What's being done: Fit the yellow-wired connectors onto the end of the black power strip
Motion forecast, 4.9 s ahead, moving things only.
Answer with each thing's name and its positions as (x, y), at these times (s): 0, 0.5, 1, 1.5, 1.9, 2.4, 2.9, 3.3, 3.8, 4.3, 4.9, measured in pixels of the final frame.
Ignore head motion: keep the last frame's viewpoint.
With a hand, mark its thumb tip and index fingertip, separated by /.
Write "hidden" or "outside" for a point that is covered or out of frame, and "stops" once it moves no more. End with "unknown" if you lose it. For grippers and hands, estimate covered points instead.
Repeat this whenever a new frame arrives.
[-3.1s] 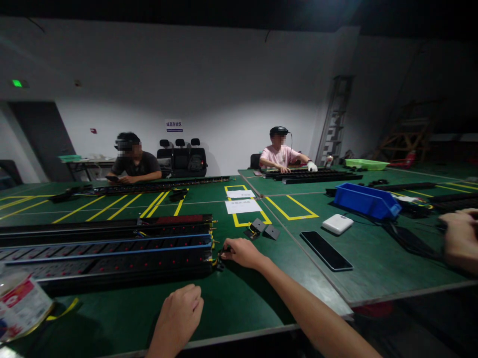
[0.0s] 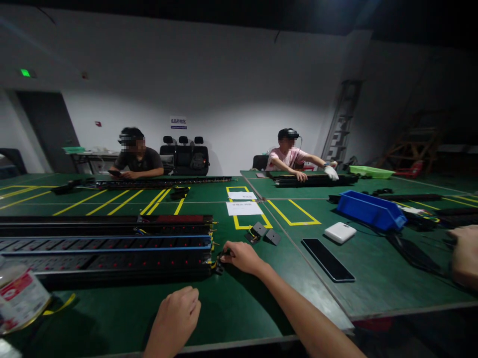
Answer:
small gray-black socket module: (272, 237) (272, 237) (272, 237) (272, 237) (272, 237) (272, 237) (272, 237) (272, 237) (272, 231) (271, 230) (271, 222)
right hand: (224, 259)/(225, 253) (224, 259)/(225, 254) (224, 259)/(225, 253) (224, 259)/(225, 254) (224, 260)/(225, 254) (224, 259)/(225, 253) (223, 259)/(225, 253) (242, 235)/(242, 233) (274, 226)/(273, 225) (272, 222)/(277, 219) (264, 222)/(273, 217)

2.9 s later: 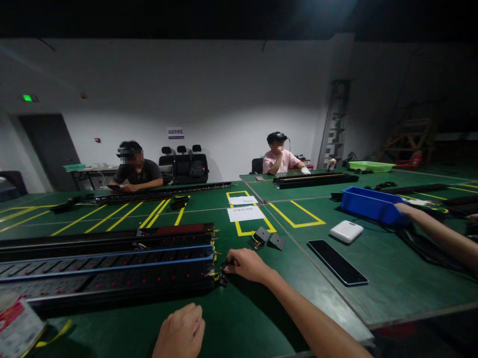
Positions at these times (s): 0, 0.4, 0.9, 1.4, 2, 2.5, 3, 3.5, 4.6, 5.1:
small gray-black socket module: (276, 241) (276, 241) (276, 236) (275, 235) (274, 226) (243, 240) stops
right hand: (227, 270)/(228, 263) (245, 242)/(244, 240) (278, 231)/(276, 230) (275, 226)/(280, 222) (267, 227)/(275, 221) (248, 229)/(239, 236) (251, 230)/(242, 237) (250, 231)/(240, 237) stops

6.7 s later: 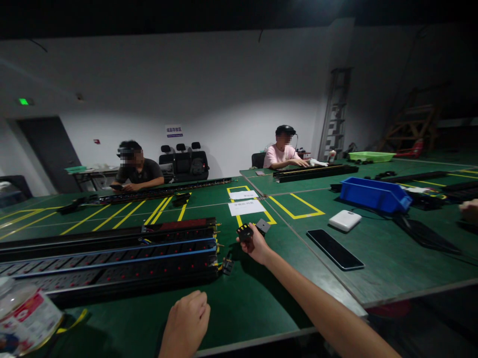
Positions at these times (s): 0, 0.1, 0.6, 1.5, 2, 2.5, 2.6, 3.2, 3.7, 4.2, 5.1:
right hand: (248, 225)/(239, 231) (249, 224)/(239, 231) (248, 224)/(239, 231) (239, 228)/(241, 231) (243, 235)/(239, 230) (242, 234)/(239, 232) (242, 234)/(239, 232) (240, 234)/(238, 232) (240, 234)/(238, 232) (241, 232)/(239, 233) (243, 237)/(244, 232)

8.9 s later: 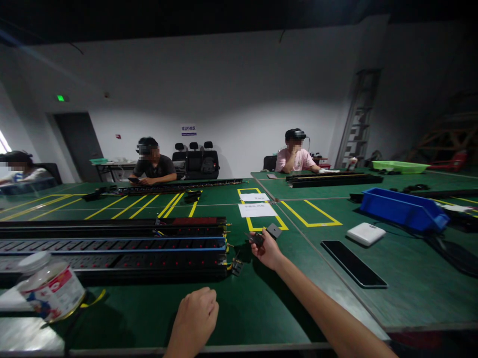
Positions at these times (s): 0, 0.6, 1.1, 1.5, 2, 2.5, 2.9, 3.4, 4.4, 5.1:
small gray-black socket module: (257, 239) (257, 237) (257, 238) (257, 238) (253, 238) (287, 230) (285, 231) (281, 229) hidden hidden
small gray-black socket module: (274, 231) (274, 231) (274, 231) (274, 231) (274, 231) (274, 231) (274, 231) (274, 231) (274, 228) (286, 223)
right hand: (261, 230)/(252, 233) (258, 231)/(251, 233) (258, 231)/(251, 233) (257, 231)/(251, 233) (254, 231)/(253, 227) (287, 227)/(286, 229) (286, 231)/(286, 232) (280, 228)/(281, 224) (272, 232)/(276, 224) (290, 219)/(287, 223)

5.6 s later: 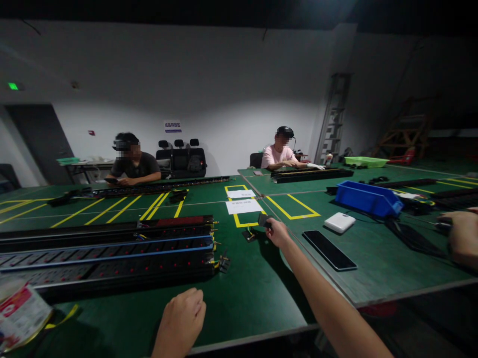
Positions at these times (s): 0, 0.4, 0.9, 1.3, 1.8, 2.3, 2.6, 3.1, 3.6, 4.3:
small gray-black socket module: (264, 221) (262, 223) (259, 225) (256, 223) (256, 227) stops
right hand: (266, 220)/(267, 220) (264, 223)/(262, 220) (262, 224)/(261, 221) (261, 225)/(259, 219) (262, 229)/(259, 225) (262, 231)/(259, 229) stops

